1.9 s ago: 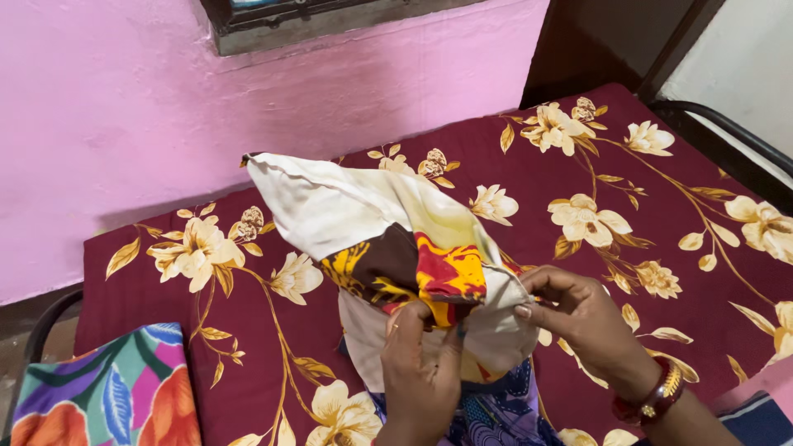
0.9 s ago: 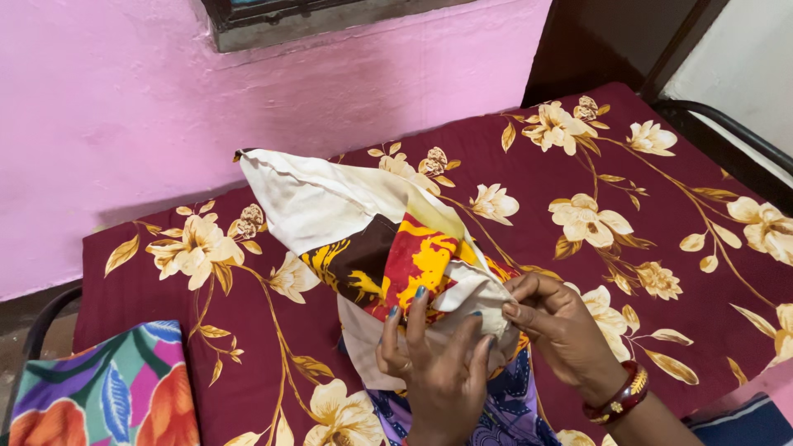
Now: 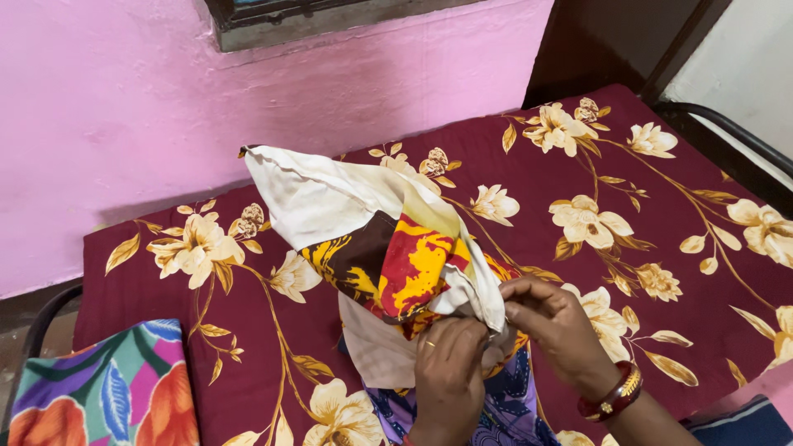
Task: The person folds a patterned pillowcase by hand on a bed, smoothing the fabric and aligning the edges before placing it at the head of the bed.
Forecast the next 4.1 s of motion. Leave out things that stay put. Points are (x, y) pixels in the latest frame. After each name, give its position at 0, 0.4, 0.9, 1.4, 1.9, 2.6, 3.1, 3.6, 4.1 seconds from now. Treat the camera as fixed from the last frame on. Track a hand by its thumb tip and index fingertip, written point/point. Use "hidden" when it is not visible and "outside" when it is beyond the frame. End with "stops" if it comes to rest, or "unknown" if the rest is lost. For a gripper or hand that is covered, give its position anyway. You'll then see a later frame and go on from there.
left hand: (478, 346)/(483, 328) (491, 350)/(490, 332) (469, 343)/(471, 330) (471, 338)/(472, 325) (465, 325)/(462, 321) (465, 307)/(469, 307) (468, 319)/(463, 304) (464, 314)/(451, 292) (461, 317)/(449, 295)
right hand: (509, 308)/(500, 294) (505, 317)/(503, 313) (494, 326)/(495, 325) (501, 317)/(496, 315) (486, 337)/(493, 333) (495, 312)/(493, 310) (488, 323)/(487, 322) (478, 285)/(492, 293) (480, 279)/(489, 281)

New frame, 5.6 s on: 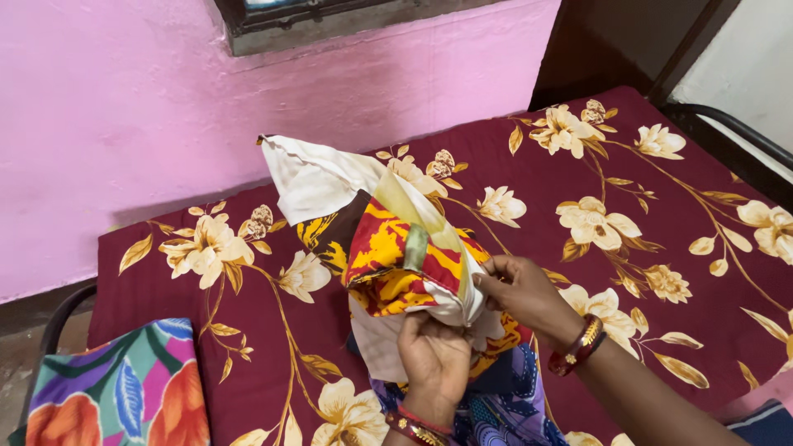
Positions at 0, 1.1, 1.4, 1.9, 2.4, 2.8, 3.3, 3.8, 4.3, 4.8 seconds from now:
white, red and yellow patterned pillowcase: (389, 248) (392, 247) (393, 243) (397, 247) (397, 248) (398, 251) (383, 250) (444, 259) stops
navy blue pillow: (493, 375) (489, 375) (490, 372) (486, 372) (487, 372) (487, 372) (487, 389) (471, 404) (454, 419) (464, 417)
left hand: (419, 305)/(429, 285) (456, 327)/(428, 289) (446, 321)/(435, 290) (455, 311)/(440, 289) (447, 320)/(448, 313) (454, 323)/(447, 309) (454, 328)/(453, 295) (437, 331)/(447, 273) (433, 305)/(426, 274) (436, 329)/(417, 272)
right hand: (472, 275)/(474, 287) (475, 293)/(476, 300) (473, 290)/(471, 300) (478, 307)/(485, 316) (477, 307)/(479, 315) (478, 312)/(484, 317) (481, 280)/(473, 292) (499, 301)/(496, 327) (476, 324)/(489, 332) (474, 314)/(485, 309)

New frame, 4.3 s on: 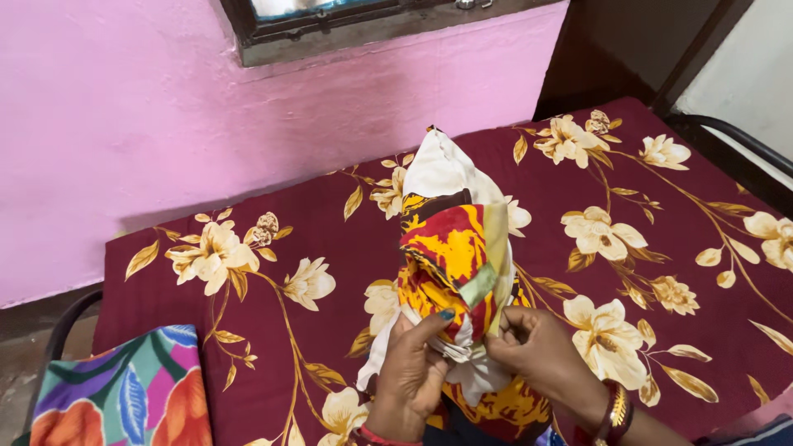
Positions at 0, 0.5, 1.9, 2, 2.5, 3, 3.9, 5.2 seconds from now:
white, red and yellow patterned pillowcase: (456, 273) (453, 272) (462, 281) (463, 282) (460, 279) (465, 287) stops
navy blue pillow: (461, 434) (470, 431) (441, 433) (439, 433) outside outside outside (453, 442)
left hand: (440, 318)/(433, 287) (443, 342)/(424, 284) (418, 309)/(420, 288) (426, 320)/(429, 307) (425, 323)/(417, 288) (418, 313)/(417, 306) (418, 307)/(410, 294) (419, 318)/(411, 290)
right hand: (483, 337)/(496, 345) (481, 328)/(492, 323) (473, 363)/(470, 354) (478, 362)/(473, 354) (468, 345)/(466, 317) (472, 359)/(474, 335) (467, 364)/(473, 334) (476, 355)/(470, 319)

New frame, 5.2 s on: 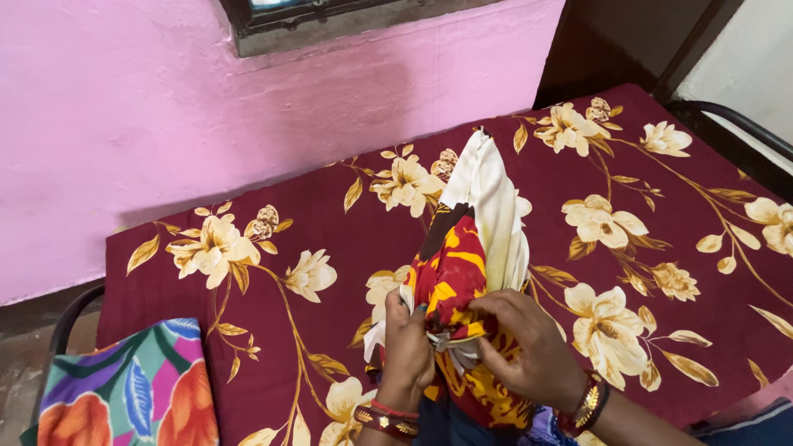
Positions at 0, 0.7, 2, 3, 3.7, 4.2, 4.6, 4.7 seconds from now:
white, red and yellow patterned pillowcase: (466, 273) (468, 274) (551, 324) (537, 317) (527, 299) (525, 329) stops
navy blue pillow: (458, 426) (457, 427) (368, 352) (375, 348) (340, 339) (316, 333) stops
left hand: (424, 305)/(416, 278) (436, 296)/(423, 280) (488, 255)/(490, 243) (448, 268)/(445, 268) (343, 284)/(337, 287) (461, 268)/(461, 253) (476, 278)/(472, 274) (467, 277)/(466, 273)
right hand: (482, 341)/(476, 304) (480, 347)/(483, 325) (515, 298)/(505, 275) (542, 276)/(526, 248) (661, 214)/(661, 205) (601, 261)/(598, 239) stops

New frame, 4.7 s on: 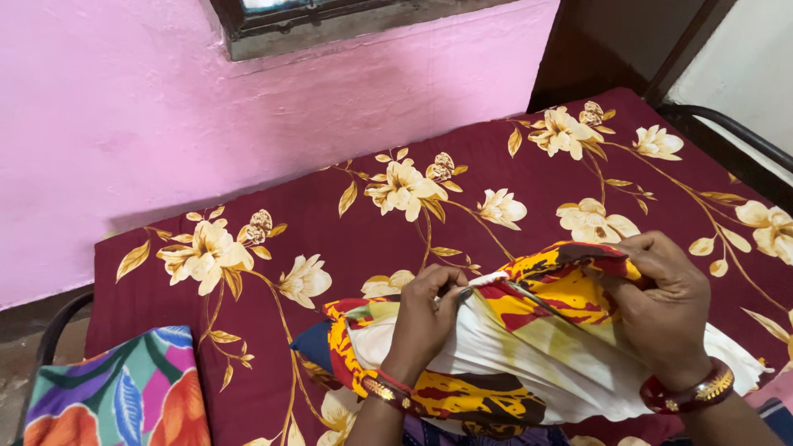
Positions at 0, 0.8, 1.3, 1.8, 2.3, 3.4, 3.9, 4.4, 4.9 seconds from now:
white, red and yellow patterned pillowcase: (527, 342) (523, 350) (529, 329) (468, 222) (465, 230) (489, 239) (505, 247) (535, 285) (543, 284)
navy blue pillow: (313, 347) (313, 347) (313, 347) (460, 393) (479, 383) hidden hidden hidden hidden
left hand: (463, 287)/(462, 283) (519, 287)/(505, 243) (504, 269)/(509, 255) (383, 208)/(383, 200) (390, 198)/(388, 187) (398, 183)/(401, 182) (409, 193)/(413, 209) (458, 228)/(452, 230) (447, 283)/(454, 280)
right hand: (602, 271)/(598, 250) (556, 280)/(539, 251) (545, 259)/(543, 225) (514, 287)/(508, 252) (503, 300)/(497, 288) (480, 291)/(479, 269) (464, 292)/(452, 285) (466, 228)/(462, 155) (484, 218)/(482, 186)

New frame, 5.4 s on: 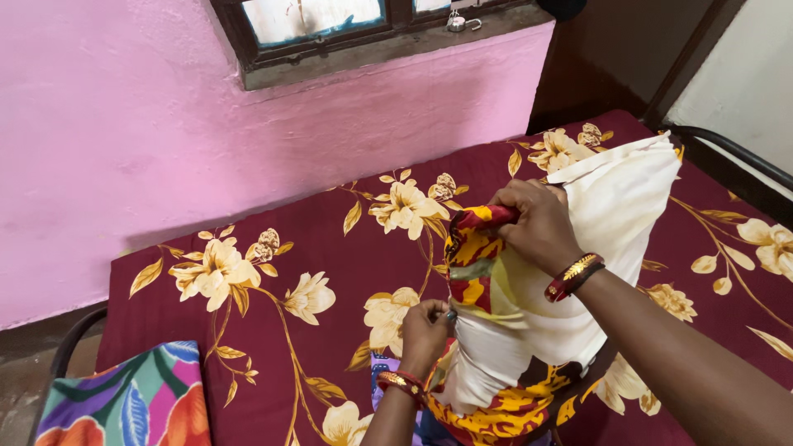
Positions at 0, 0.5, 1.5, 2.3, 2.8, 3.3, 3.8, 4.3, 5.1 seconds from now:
white, red and yellow patterned pillowcase: (545, 304) (547, 305) (481, 289) (489, 292) (471, 316) (463, 313) (407, 337) (381, 334) (375, 320)
left hand: (448, 312)/(452, 313) (443, 282)/(439, 266) (378, 284)/(391, 273) (358, 288)/(373, 285) (461, 271)/(467, 215) (444, 260)/(433, 258) (444, 268)/(430, 245) (391, 250)/(380, 238) (369, 233)/(359, 226)
right hand: (496, 229)/(496, 213) (490, 232)/(489, 219) (503, 274)/(505, 226) (498, 225)/(519, 214) (451, 264)/(449, 248) (555, 231)/(599, 189) (504, 272)/(489, 251) (512, 328)/(512, 341) (498, 310)/(502, 313)

